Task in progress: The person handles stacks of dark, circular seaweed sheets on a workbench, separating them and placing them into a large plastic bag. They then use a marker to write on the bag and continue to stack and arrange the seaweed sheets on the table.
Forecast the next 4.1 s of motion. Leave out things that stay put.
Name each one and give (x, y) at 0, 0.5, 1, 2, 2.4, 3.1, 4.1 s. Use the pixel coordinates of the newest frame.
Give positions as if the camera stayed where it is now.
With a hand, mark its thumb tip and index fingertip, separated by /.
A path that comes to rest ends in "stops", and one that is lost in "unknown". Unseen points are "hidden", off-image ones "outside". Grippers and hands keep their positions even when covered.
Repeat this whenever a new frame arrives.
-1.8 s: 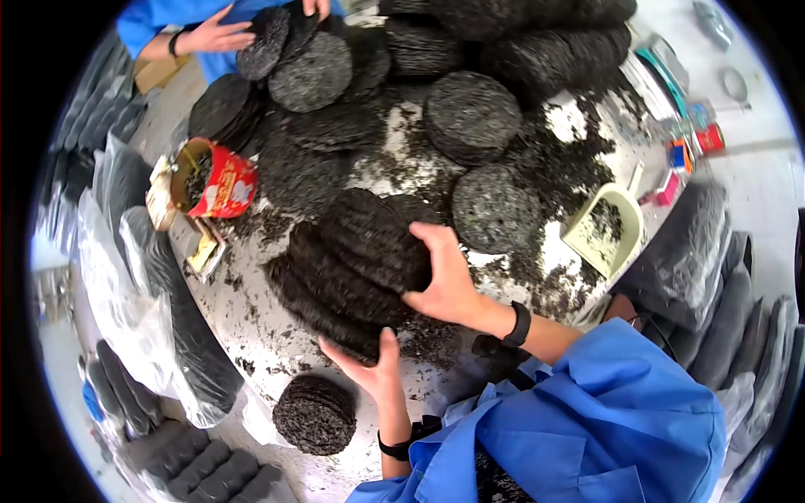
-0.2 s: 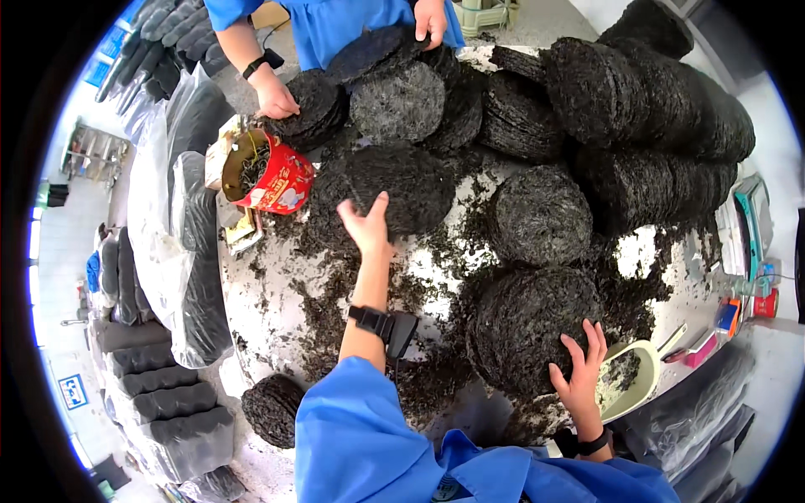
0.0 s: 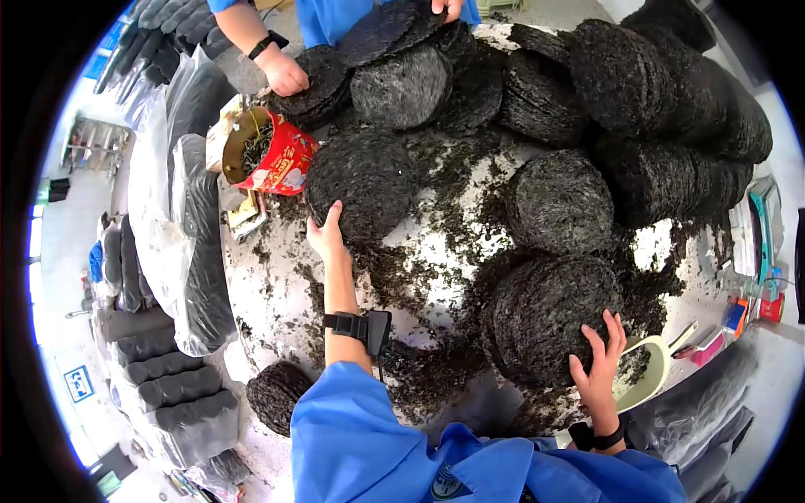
thick stack of round seaweed sheets: (551, 321) (545, 331) (425, 400) (443, 403) (445, 412) (459, 429) (454, 430)
thin stack of round seaweed sheets: (361, 185) (343, 230) (437, 450) hidden hidden hidden hidden
left hand: (340, 204)/(320, 201) (328, 253)/(315, 250) (378, 419)/(366, 389) (393, 416)/(387, 373) (400, 425)/(394, 388) (415, 446)/(408, 409) (412, 459)/(400, 426)
right hand: (572, 356)/(584, 330) (559, 365)/(571, 340) (469, 408)/(475, 389) (566, 488)/(572, 482) (567, 484)/(571, 478) (571, 480)/(572, 475) (516, 463)/(519, 461)

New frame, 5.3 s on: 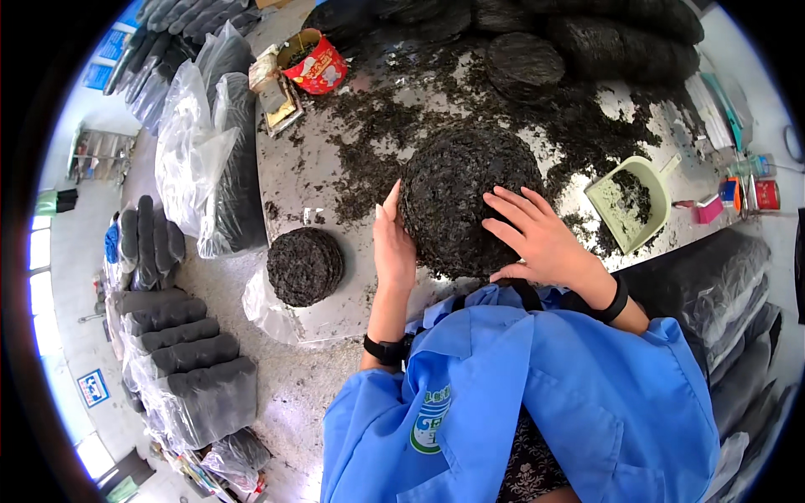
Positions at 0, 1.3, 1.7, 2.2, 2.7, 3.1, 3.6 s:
round dark seaweed sheet: hidden hidden (431, 172) (314, 228) (285, 270) (358, 274) (358, 274)
left hand: (380, 202)/(401, 178) (384, 188)/(410, 171) (342, 203)/(364, 172) (341, 237)/(307, 223) (300, 276)/(285, 260) (341, 245)/(323, 225) (423, 202)/(421, 191)
right hand: (498, 280)/(489, 224) (553, 158)/(561, 127) (504, 157)/(521, 118) (537, 147)/(513, 142) (509, 185)/(501, 181) (491, 272)/(500, 228) (553, 205)/(536, 208)

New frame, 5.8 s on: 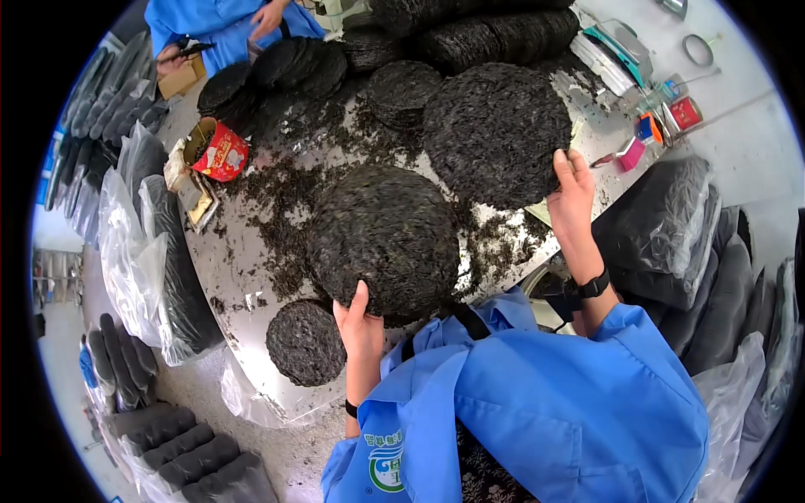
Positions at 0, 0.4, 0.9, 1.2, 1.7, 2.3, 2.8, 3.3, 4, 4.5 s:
round dark seaweed sheet: (382, 239) (299, 250) (375, 264) (278, 350) (298, 345) stops
round dark seaweed sheet: (496, 136) (380, 241) (389, 249) (394, 254) (397, 255) (393, 228) (465, 141) (478, 140) (460, 137) (454, 153)
round dark seaweed sheet: hidden hidden hidden hidden hidden hidden (392, 251) (383, 252) (385, 245) (363, 256)
left hand: (355, 287)/(347, 271) (332, 310)/(320, 282) (313, 305)/(290, 294) (259, 378)/(247, 375) (352, 287)/(344, 274) (384, 291)/(331, 269) (372, 294)/(332, 278) (361, 290)/(335, 273) (372, 282)/(354, 257) (336, 310)/(319, 288)
right hand: (558, 153)/(554, 148) (439, 213)/(437, 204) (444, 237)/(434, 215) (426, 310)/(416, 267) (442, 315)/(418, 277) (447, 262)/(438, 247) (506, 155)/(523, 135) (512, 156)/(510, 133) (504, 173)/(502, 162) (520, 159)/(529, 134)

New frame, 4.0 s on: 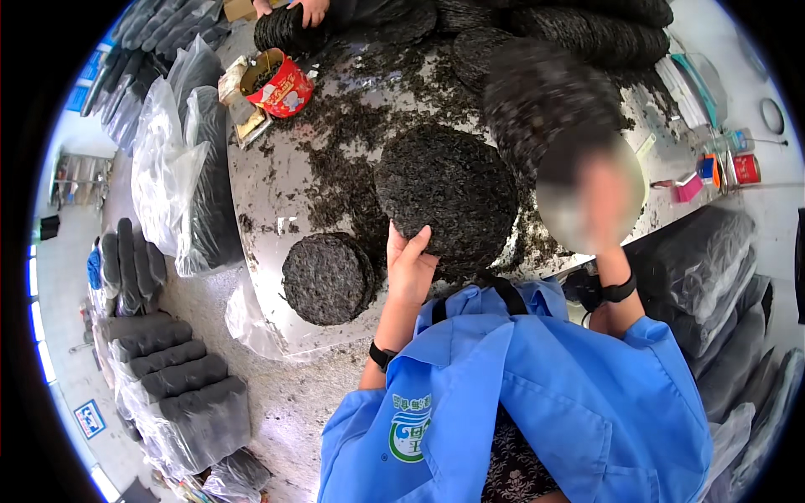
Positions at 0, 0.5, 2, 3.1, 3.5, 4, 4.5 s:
thick stack of round seaweed sheets: (450, 214) (450, 214) (450, 214) (471, 209) (454, 213) stops
round dark seaweed sheet: (551, 111) (538, 125) hidden hidden hidden hidden hidden
round dark seaweed sheet: (447, 197) (421, 202) (323, 286) stops
left hand: (427, 230)/(412, 201) (380, 251)/(366, 225) (326, 287)/(304, 277) (428, 238)/(405, 237) (404, 247)/(390, 248) (403, 235)/(389, 238) (412, 231)/(396, 233)
right hand: (586, 158)/(585, 147) (601, 151)/(613, 130) (474, 273)/(457, 220) (518, 196)/(520, 193) (598, 173)/(594, 175) (615, 216)/(621, 218) (604, 204)/(624, 200)

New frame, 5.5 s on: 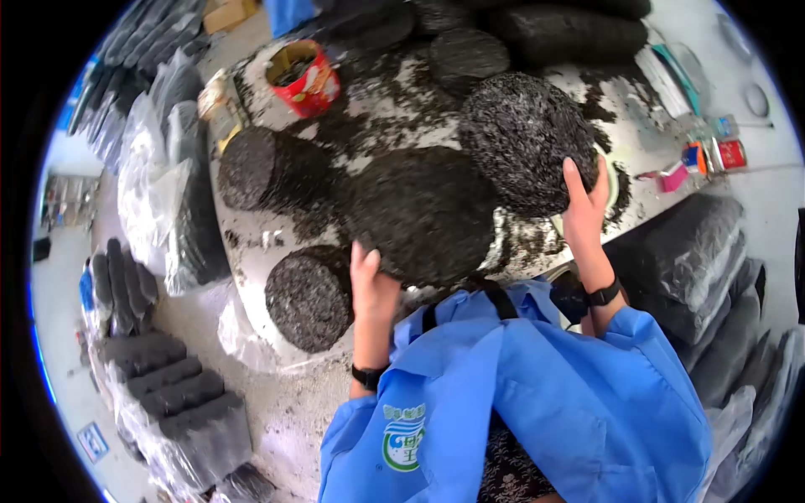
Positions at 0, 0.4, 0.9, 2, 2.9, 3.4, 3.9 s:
bunch of round seaweed sheets: (526, 142) (530, 135) (465, 159) (436, 167) (530, 137) (513, 124) (486, 136)
left hand: (375, 255)/(372, 224) (364, 257)/(367, 228) (399, 242)/(384, 209) (399, 243)/(373, 206) (341, 276)/(351, 238) (378, 256)/(370, 215) (407, 263)/(388, 232)
right hand: (564, 166)/(570, 151) (547, 177)/(542, 162) (482, 262)/(487, 192) (454, 275)/(450, 211) (577, 163)/(576, 139) (545, 188)/(531, 167) (512, 189)/(517, 168)

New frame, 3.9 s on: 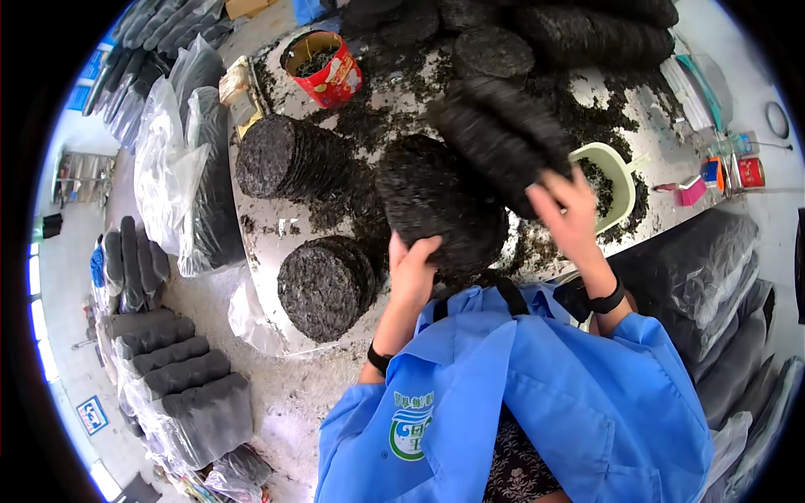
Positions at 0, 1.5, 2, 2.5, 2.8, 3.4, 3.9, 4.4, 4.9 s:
thick stack of round seaweed sheets: (453, 214) (453, 214) (453, 214) (453, 214) (453, 214) (444, 213) (429, 217) (462, 236) (462, 236)
bunch of round seaweed sheets: (506, 141) (466, 219) (488, 226) (299, 288) (308, 293) stops
round dark seaweed sheet: hidden hidden hidden hidden hidden hidden (432, 206) (518, 149) (432, 193)
round dark seaweed sheet: hidden hidden hidden hidden hidden hidden (398, 215) (399, 231) (405, 214)
left hand: (421, 260)/(404, 229) (440, 249)/(404, 211) (457, 257)/(418, 209) (277, 328)/(285, 309) (287, 325)/(287, 316) (403, 247)/(380, 237) (423, 239)/(395, 211) (358, 269)/(367, 241) (438, 258)/(393, 211)
right hand: (529, 195)/(535, 174) (507, 191)/(505, 179) (520, 154)/(515, 155) (597, 181)/(599, 183) (556, 177)/(557, 174) (481, 191)/(492, 158) (446, 278)/(444, 192) (558, 161)/(581, 135) (445, 281)/(443, 216)

